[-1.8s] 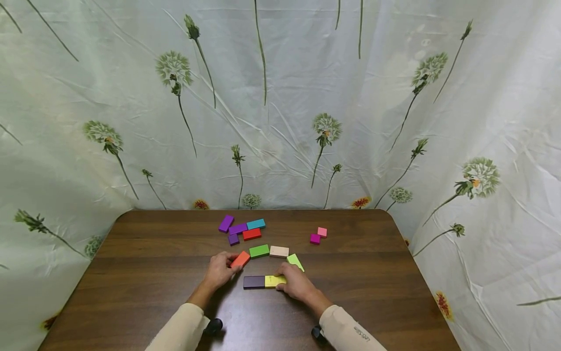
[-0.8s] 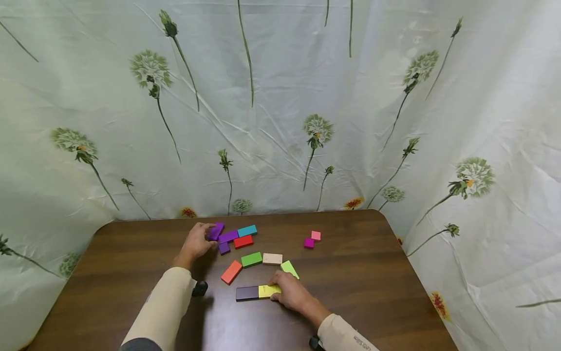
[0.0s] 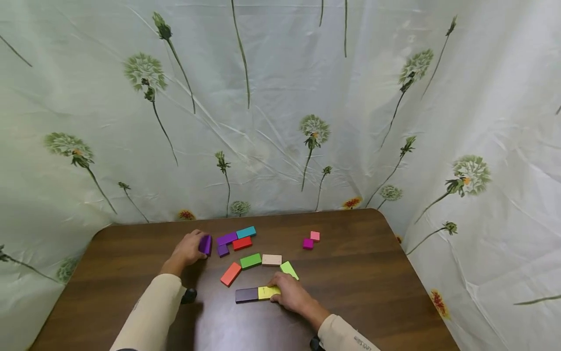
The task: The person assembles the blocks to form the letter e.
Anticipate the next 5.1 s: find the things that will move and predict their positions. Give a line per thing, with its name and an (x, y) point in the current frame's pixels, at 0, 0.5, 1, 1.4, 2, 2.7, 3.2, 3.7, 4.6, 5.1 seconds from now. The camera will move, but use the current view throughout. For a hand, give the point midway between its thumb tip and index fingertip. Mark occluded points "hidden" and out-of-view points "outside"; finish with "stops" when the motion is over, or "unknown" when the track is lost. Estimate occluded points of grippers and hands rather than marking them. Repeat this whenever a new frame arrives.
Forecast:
purple rectangular block: (205, 245) (207, 284) (214, 299) stops
left hand: (202, 247) (204, 288) (210, 303) stops
right hand: (265, 295) (265, 295) (264, 296) (264, 295) (264, 296) (264, 295) (264, 296) (264, 296) (292, 256) (304, 247)

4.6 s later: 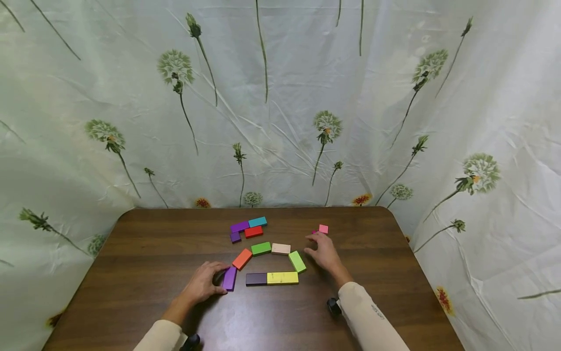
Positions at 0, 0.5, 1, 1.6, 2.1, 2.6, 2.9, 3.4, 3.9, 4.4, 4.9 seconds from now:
small magenta block: (317, 236) (317, 236) (316, 235) (315, 236) (315, 237) (303, 243) (283, 252) (261, 265) (246, 272) (239, 276) (239, 279)
right hand: (302, 247) (313, 239) (312, 239) (312, 239) (313, 240) (299, 247) (280, 257) (257, 270) (242, 276) (236, 280) (235, 282)

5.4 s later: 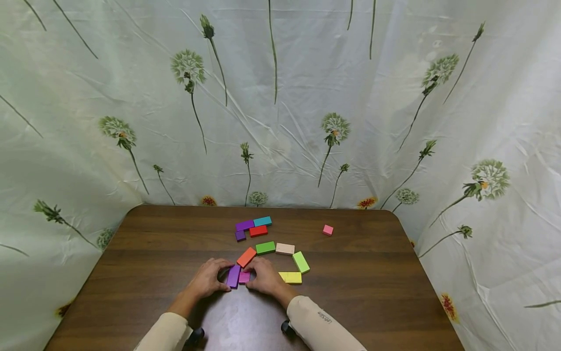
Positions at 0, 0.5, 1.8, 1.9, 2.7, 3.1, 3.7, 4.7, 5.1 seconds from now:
left hand: (226, 279) (227, 280) (227, 279) (227, 279) (227, 279) (227, 279) (228, 280) (229, 278) (228, 261)
right hand: (241, 281) (245, 278) (277, 281) stops

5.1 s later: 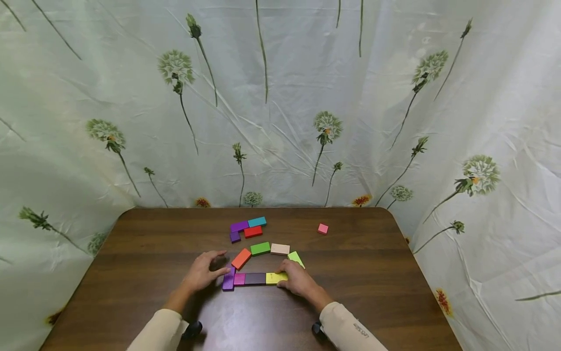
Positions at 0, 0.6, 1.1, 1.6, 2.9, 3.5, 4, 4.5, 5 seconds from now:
purple rectangular block: (239, 226) (239, 226) (243, 225) (241, 228) (237, 314) (233, 308) (231, 305) stops
left hand: (223, 263) (234, 226) (237, 227) (239, 231) (233, 314) (227, 312) stops

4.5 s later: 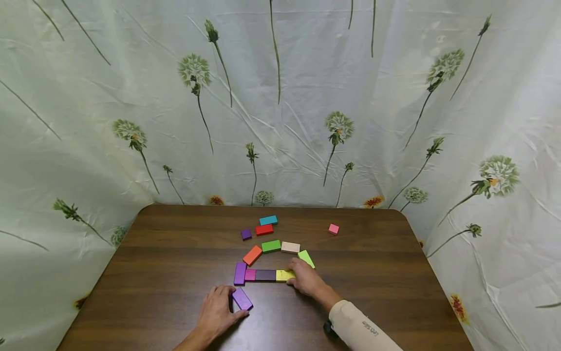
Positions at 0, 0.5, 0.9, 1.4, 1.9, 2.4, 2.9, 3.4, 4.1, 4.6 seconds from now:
left hand: (236, 305) (235, 304) (234, 304) (234, 304) (234, 304) (235, 304) (234, 303) (234, 303) (233, 274) (255, 234)

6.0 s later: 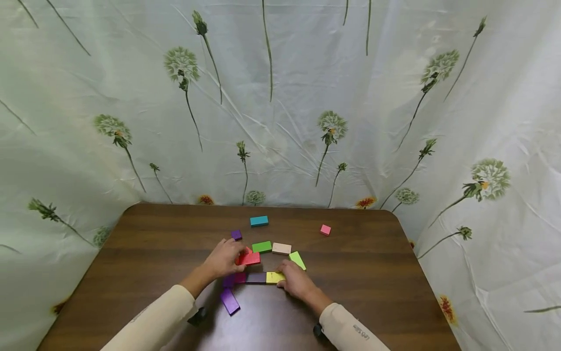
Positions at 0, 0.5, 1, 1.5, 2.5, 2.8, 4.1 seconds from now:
red rectangular block: (249, 259) (250, 295) (250, 315) (249, 321) stops
left hand: (241, 263) (242, 298) (243, 320) (242, 325) (241, 324) (240, 324) (236, 323)

